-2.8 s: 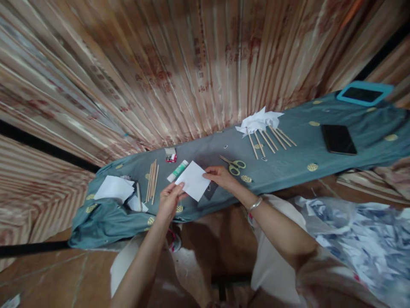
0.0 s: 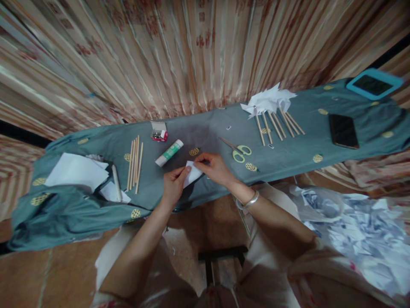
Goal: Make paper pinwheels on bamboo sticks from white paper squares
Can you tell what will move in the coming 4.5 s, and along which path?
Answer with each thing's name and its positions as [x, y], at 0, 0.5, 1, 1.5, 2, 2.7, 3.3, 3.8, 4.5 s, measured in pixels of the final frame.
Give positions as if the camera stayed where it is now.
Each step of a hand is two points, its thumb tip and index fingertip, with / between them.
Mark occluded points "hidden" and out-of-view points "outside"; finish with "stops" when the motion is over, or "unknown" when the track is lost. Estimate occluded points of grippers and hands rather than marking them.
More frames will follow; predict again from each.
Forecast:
white paper square: [193, 173] [195, 176] [196, 178] [205, 177] [200, 172] [197, 173] [198, 173] stops
left hand: [192, 168]/[193, 171] [194, 171]/[194, 174] [194, 172]/[196, 176] [199, 181]/[204, 172] [204, 188]/[205, 174] [204, 193]/[205, 181] [202, 194]/[204, 182] [192, 196]/[191, 184] [186, 196]/[183, 185]
right hand: [194, 164]/[194, 166] [192, 166]/[190, 164] [193, 168]/[191, 170] [199, 166]/[196, 167] [200, 165]/[198, 168] [200, 165]/[198, 167] [205, 173]/[203, 159] [214, 174]/[212, 161] [221, 176]/[215, 167]

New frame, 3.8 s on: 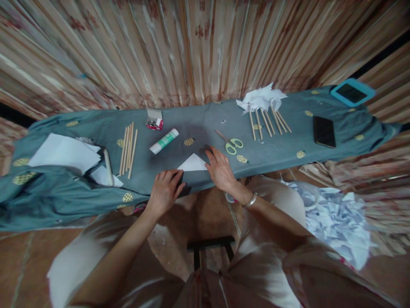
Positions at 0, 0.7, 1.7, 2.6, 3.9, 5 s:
left hand: [184, 183]/[184, 172] [178, 182]/[176, 173] [191, 175]/[196, 168] [184, 177]/[187, 176] [199, 189]/[201, 170] [199, 188]/[198, 169]
right hand: [207, 164]/[205, 152] [213, 166]/[208, 158] [200, 174]/[196, 168] [204, 169]/[203, 173] [204, 164]/[204, 167] [202, 164]/[203, 166]

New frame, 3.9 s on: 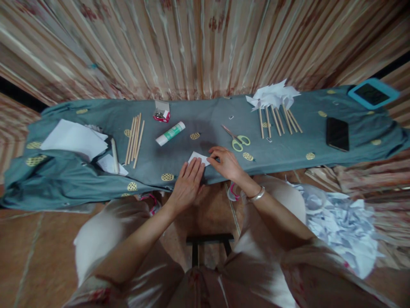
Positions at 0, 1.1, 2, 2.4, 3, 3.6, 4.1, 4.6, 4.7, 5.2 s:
white paper square: [199, 159] [200, 159] [202, 160] [200, 161] [197, 163] [195, 163] [195, 165] [193, 148] [192, 146] [189, 145]
left hand: [202, 183]/[205, 164] [202, 182]/[203, 163] [200, 184]/[200, 165] [190, 188]/[191, 170] [184, 194]/[185, 175] [184, 191]/[182, 173] [185, 185]/[183, 169] [179, 152]/[179, 147] [181, 149]/[180, 145] [186, 147]/[183, 158]
right hand: [208, 159]/[209, 162] [207, 159]/[208, 161] [204, 163]/[207, 160] [211, 162]/[212, 160] [217, 161]/[213, 161] [209, 162]/[206, 159] [206, 163]/[204, 161] [204, 155]/[202, 155] [204, 153]/[202, 153] [201, 152]/[199, 152]

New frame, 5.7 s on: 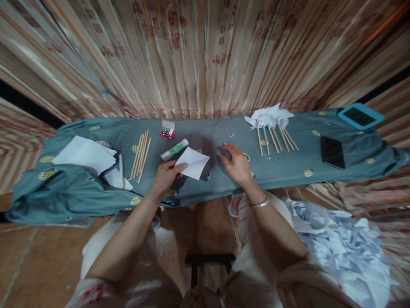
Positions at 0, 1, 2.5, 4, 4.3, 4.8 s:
white paper square: [192, 163] [178, 150] [174, 145] [176, 147] stops
green-handled scissors: [236, 155] [217, 158] [195, 172] stops
left hand: [188, 164]/[184, 169] [173, 152]/[170, 159] [170, 145]/[167, 151] [172, 148]/[170, 153] stops
right hand: [223, 157]/[220, 150] [217, 161]/[219, 157] [191, 179]/[187, 175] stops

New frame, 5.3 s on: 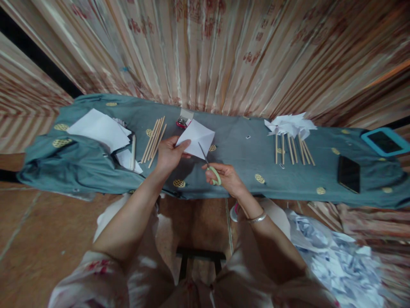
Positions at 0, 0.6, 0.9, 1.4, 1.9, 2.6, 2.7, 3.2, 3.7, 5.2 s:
white paper square: [195, 139] [195, 139] [191, 135] [215, 164] [218, 150] [209, 151] [208, 149] [194, 137] [191, 137] [195, 139]
green-handled scissors: [209, 168] [210, 168] [223, 166] [236, 157] [232, 157] [224, 159] [224, 160] [215, 170] stops
left hand: [193, 140]/[188, 144] [192, 139]/[187, 143] [187, 138]/[184, 140] [210, 163]/[207, 163] [214, 153]/[214, 152] [212, 156]/[208, 160] [210, 154]/[206, 158] [198, 142]/[193, 142] [197, 142]/[191, 141] [199, 144]/[194, 144]
right hand: [205, 173]/[202, 170] [207, 174]/[204, 174] [220, 169]/[216, 168] [227, 163]/[229, 157] [222, 161]/[225, 155] [214, 162]/[217, 158] [215, 162]/[217, 158] [208, 178]/[207, 174] [207, 180]/[206, 176] [206, 182]/[206, 177]

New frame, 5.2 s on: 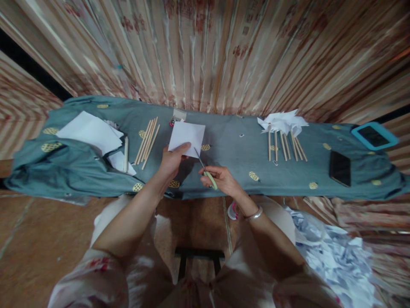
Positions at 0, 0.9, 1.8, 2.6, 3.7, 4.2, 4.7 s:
white paper square: [187, 139] [192, 142] [193, 143] [195, 144] [186, 138] [206, 152] [212, 157]
green-handled scissors: [206, 171] [206, 170] [207, 170] [207, 170] [217, 165] [234, 148] [233, 147]
left hand: [192, 144]/[187, 145] [195, 150]/[189, 148] [197, 152]/[192, 148] [198, 152]/[192, 149] [192, 145]/[187, 143] [205, 155]/[202, 155] [209, 160]/[204, 162]
right hand: [199, 182]/[200, 177] [199, 181]/[201, 175] [199, 180]/[201, 175] [200, 179]/[202, 176] [211, 170]/[211, 169] [225, 147]/[224, 149] [221, 148]/[225, 147]

